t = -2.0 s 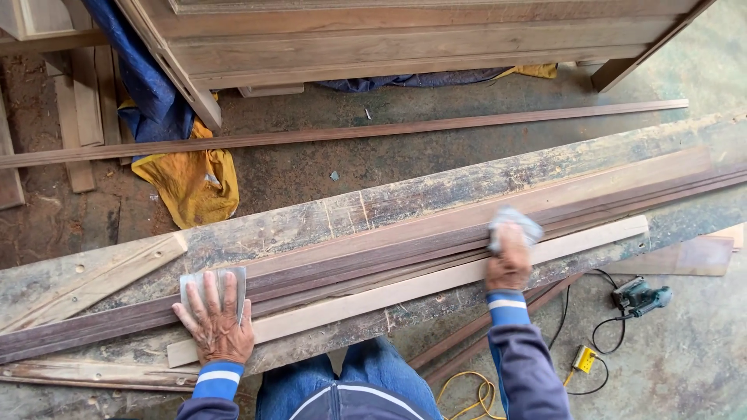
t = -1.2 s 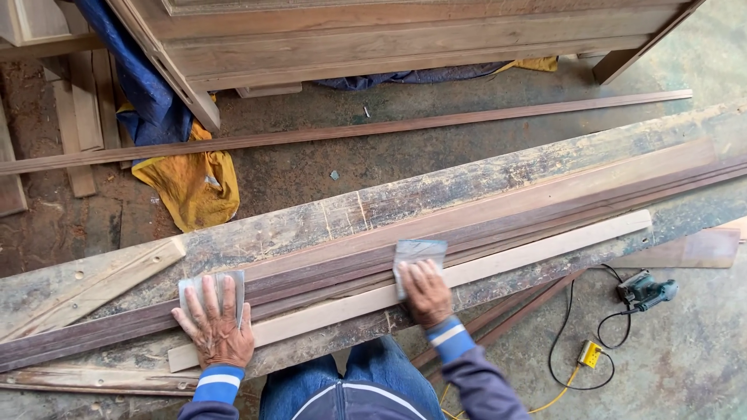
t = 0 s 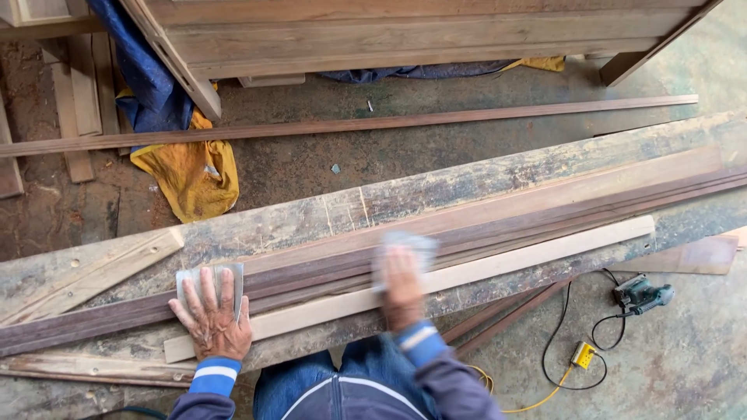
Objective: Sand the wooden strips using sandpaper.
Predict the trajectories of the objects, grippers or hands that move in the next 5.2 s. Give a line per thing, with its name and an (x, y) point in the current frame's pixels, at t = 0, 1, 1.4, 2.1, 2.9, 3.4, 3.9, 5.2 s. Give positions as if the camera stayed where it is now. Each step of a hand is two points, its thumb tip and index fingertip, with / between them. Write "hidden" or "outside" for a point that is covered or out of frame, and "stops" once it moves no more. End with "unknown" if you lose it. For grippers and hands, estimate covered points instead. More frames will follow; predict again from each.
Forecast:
grey sandpaper sheet: (210, 285) (208, 288) (212, 288) (73, 322) (63, 324) (60, 327) (92, 312) (255, 265)
folded blue-grey sandpaper: (404, 257) (488, 229) (503, 230) (414, 242) (169, 307) (195, 302) (269, 285) (477, 221)
long dark wooden strip: (362, 260) (361, 262) (346, 264) (262, 287) (213, 298) (233, 294) (223, 295) (376, 249)
left hand: (247, 302)/(228, 272) (245, 303)/(226, 274) (246, 303)/(226, 273) (124, 327)/(85, 304) (103, 347)/(78, 313) (100, 344)/(78, 313) (146, 313)/(102, 293) (300, 267)/(265, 245)
right hand: (394, 272)/(388, 253) (458, 242)/(459, 223) (471, 240)/(470, 225) (404, 261)/(398, 239) (176, 329)/(141, 318) (192, 324)/(165, 309) (282, 315)/(251, 301) (486, 248)/(465, 236)

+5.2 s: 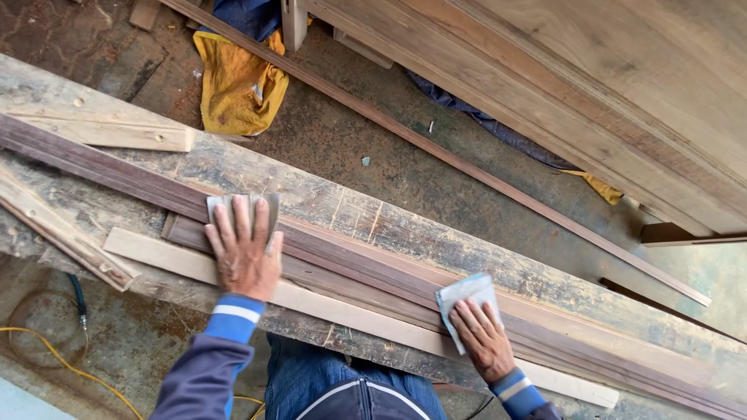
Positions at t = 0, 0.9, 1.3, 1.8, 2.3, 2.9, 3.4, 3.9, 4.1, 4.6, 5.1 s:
grey sandpaper sheet: (244, 212) (185, 196) (107, 168) (23, 148) (11, 153) (12, 150) outside outside outside outside outside
folded blue-grey sandpaper: (468, 303) (417, 279) (308, 246) (175, 216) (259, 245) (258, 241) (207, 216) (161, 208) (88, 177) (122, 189) (103, 185)
long dark wooden strip: (362, 268) (251, 222) (234, 217) (191, 224) (156, 217) (130, 207) (110, 198) (75, 189) (84, 190) (74, 190) (68, 189)
left hand: (284, 239)/(265, 202) (226, 205)/(193, 178) (149, 191)/(117, 150) (54, 182)/(49, 144) (43, 186)/(30, 150) (44, 183)/(33, 146) outside outside outside outside outside
right hand: (460, 332)/(448, 309) (405, 306)/(394, 282) (317, 274)/(286, 248) (178, 248)/(146, 204) (235, 261)/(236, 233) (241, 266)/(240, 227) (205, 248)/(186, 219) (131, 222)/(136, 216) (73, 194)/(69, 190) (105, 203)/(99, 196) (87, 205)/(75, 189)

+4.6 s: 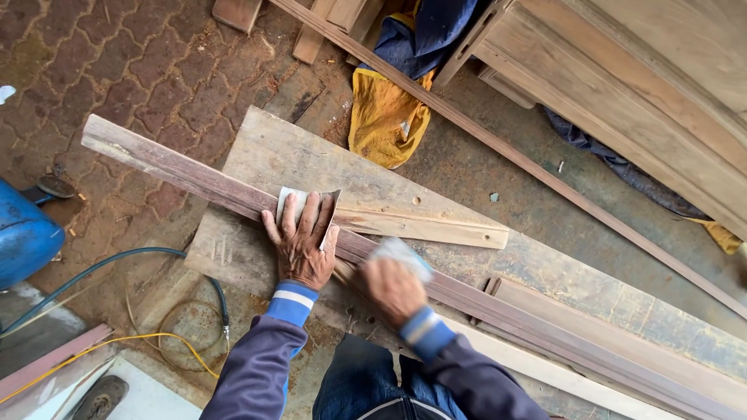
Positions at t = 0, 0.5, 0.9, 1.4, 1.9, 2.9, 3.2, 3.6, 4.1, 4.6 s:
grey sandpaper sheet: (308, 211) (294, 204) (296, 203) (297, 207) (306, 209) (304, 205) stops
folded blue-grey sandpaper: (399, 258) (404, 262) (501, 306) (425, 271) (380, 256) (565, 344) (451, 270) (579, 328) (532, 319) (396, 239)
long dark wooden strip: (438, 286) (440, 287) (423, 277) (464, 298) (433, 281) (451, 288) (491, 306) (462, 293) (476, 300) (450, 290)
left hand: (336, 228)/(328, 200) (318, 219)/(315, 193) (319, 218)/(318, 197) (321, 222)/(312, 197) (329, 224)/(320, 199) (329, 219)/(320, 195) (330, 220)/(319, 195) stops
right hand: (383, 269)/(379, 264) (388, 278)/(381, 264) (480, 322)/(477, 306) (408, 291)/(402, 277) (358, 264)/(358, 257) (548, 351)/(547, 347) (432, 277)/(429, 273) (569, 329)/(573, 331) (516, 328)/(515, 321) (380, 249)/(375, 244)

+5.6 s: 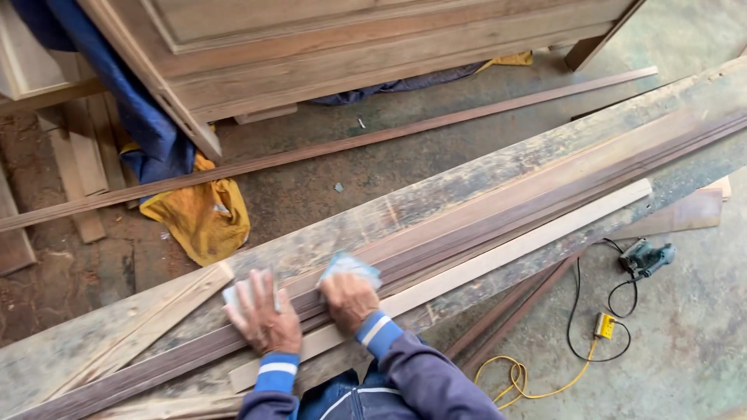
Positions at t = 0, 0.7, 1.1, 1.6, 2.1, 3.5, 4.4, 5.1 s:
grey sandpaper sheet: (249, 299) (258, 290) (256, 292) (255, 292) (254, 290) (170, 311) (169, 313) (159, 316)
folded blue-grey sandpaper: (350, 272) (427, 246) (450, 242) (453, 237) (452, 239) (370, 271) (260, 318) (230, 328)
long dark wooden strip: (397, 267) (462, 243) (474, 238) (407, 267) (373, 280) (248, 323) (279, 314) (261, 323)
left hand: (285, 292)/(269, 271) (285, 289)/(269, 272) (284, 293)/(270, 273) (283, 294)/(268, 273) (287, 293)/(268, 270) (150, 319)/(132, 301) (147, 323)/(132, 305) (143, 326)/(127, 305)
right hand: (339, 285)/(337, 285) (420, 262)/(419, 260) (431, 263)/(433, 259) (446, 262)/(441, 259) (450, 264)/(444, 259) (364, 300)/(367, 293) (251, 344)/(250, 343) (223, 355)/(217, 352)

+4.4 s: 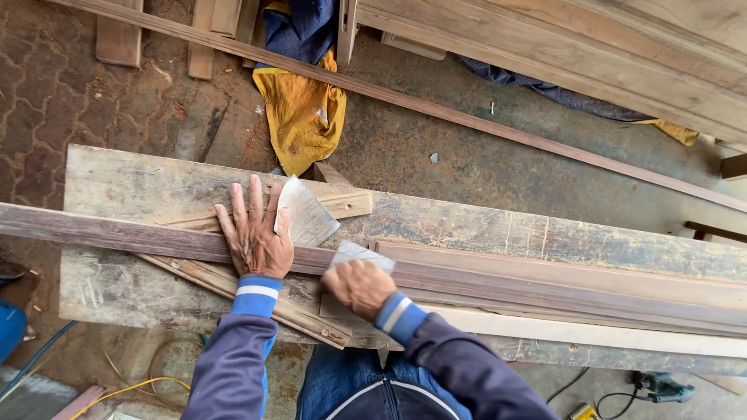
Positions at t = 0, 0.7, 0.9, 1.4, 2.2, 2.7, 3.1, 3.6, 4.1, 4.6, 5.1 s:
grey sandpaper sheet: (305, 213) (292, 210) (194, 181) (200, 187) (377, 219) (335, 192) (454, 237) (483, 242) (514, 269) (538, 287) (539, 286)
folded blue-grey sandpaper: (362, 258) (338, 254) (373, 277) (389, 270) (575, 296) (552, 278) (529, 286) (591, 290) (675, 302) (673, 300) (686, 308)
long dark wooden strip: (403, 274) (380, 271) (323, 262) (344, 266) (528, 291) (591, 285) (670, 318) (662, 308) (629, 302) (710, 314) (740, 318)
left hand: (284, 212)/(276, 186) (276, 211)/(270, 183) (196, 188)/(176, 156) (208, 201)/(205, 170) (380, 241)/(390, 214) (334, 215)/(341, 192) (453, 256)/(470, 233) (484, 267)/(494, 240) (511, 284)/(532, 263) (527, 304)/(558, 290) (531, 303)/(559, 290)
right hand: (343, 277)/(342, 275) (322, 275)/(317, 269) (362, 295)/(363, 293) (392, 301)/(379, 275) (547, 308)/(561, 285) (526, 292)/(532, 267) (509, 297)/(521, 280) (564, 301)/(581, 282) (644, 306)/(657, 297) (649, 293)/(658, 291) (653, 308)/(671, 299)

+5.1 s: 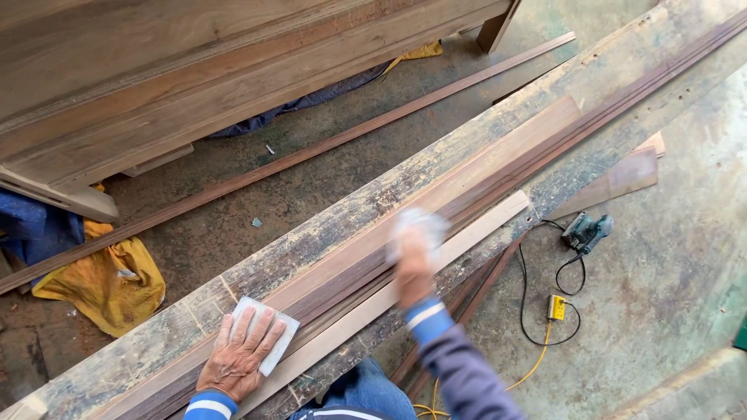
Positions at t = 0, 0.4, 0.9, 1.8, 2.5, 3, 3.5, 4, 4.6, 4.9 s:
grey sandpaper sheet: (264, 333) (267, 333) (262, 334) hidden (266, 320) (262, 330) (123, 416) outside outside outside
folded blue-grey sandpaper: (418, 234) (459, 216) (470, 209) (541, 137) hidden hidden (435, 213) (215, 378) (293, 307) (306, 307)
long dark wooden strip: (449, 213) (415, 238) (424, 234) hidden (211, 379) (210, 385) (218, 388) (249, 352) (329, 298) (356, 279)
wide light-brown wooden plank: (403, 211) (403, 211) (403, 211) (370, 244) (321, 265) (309, 280) (294, 298) (302, 288) stops
right hand: (398, 253)/(401, 237) (431, 233)/(427, 217) (436, 224)/(433, 221) (553, 124)/(551, 125) (362, 164)/(350, 158) unknown

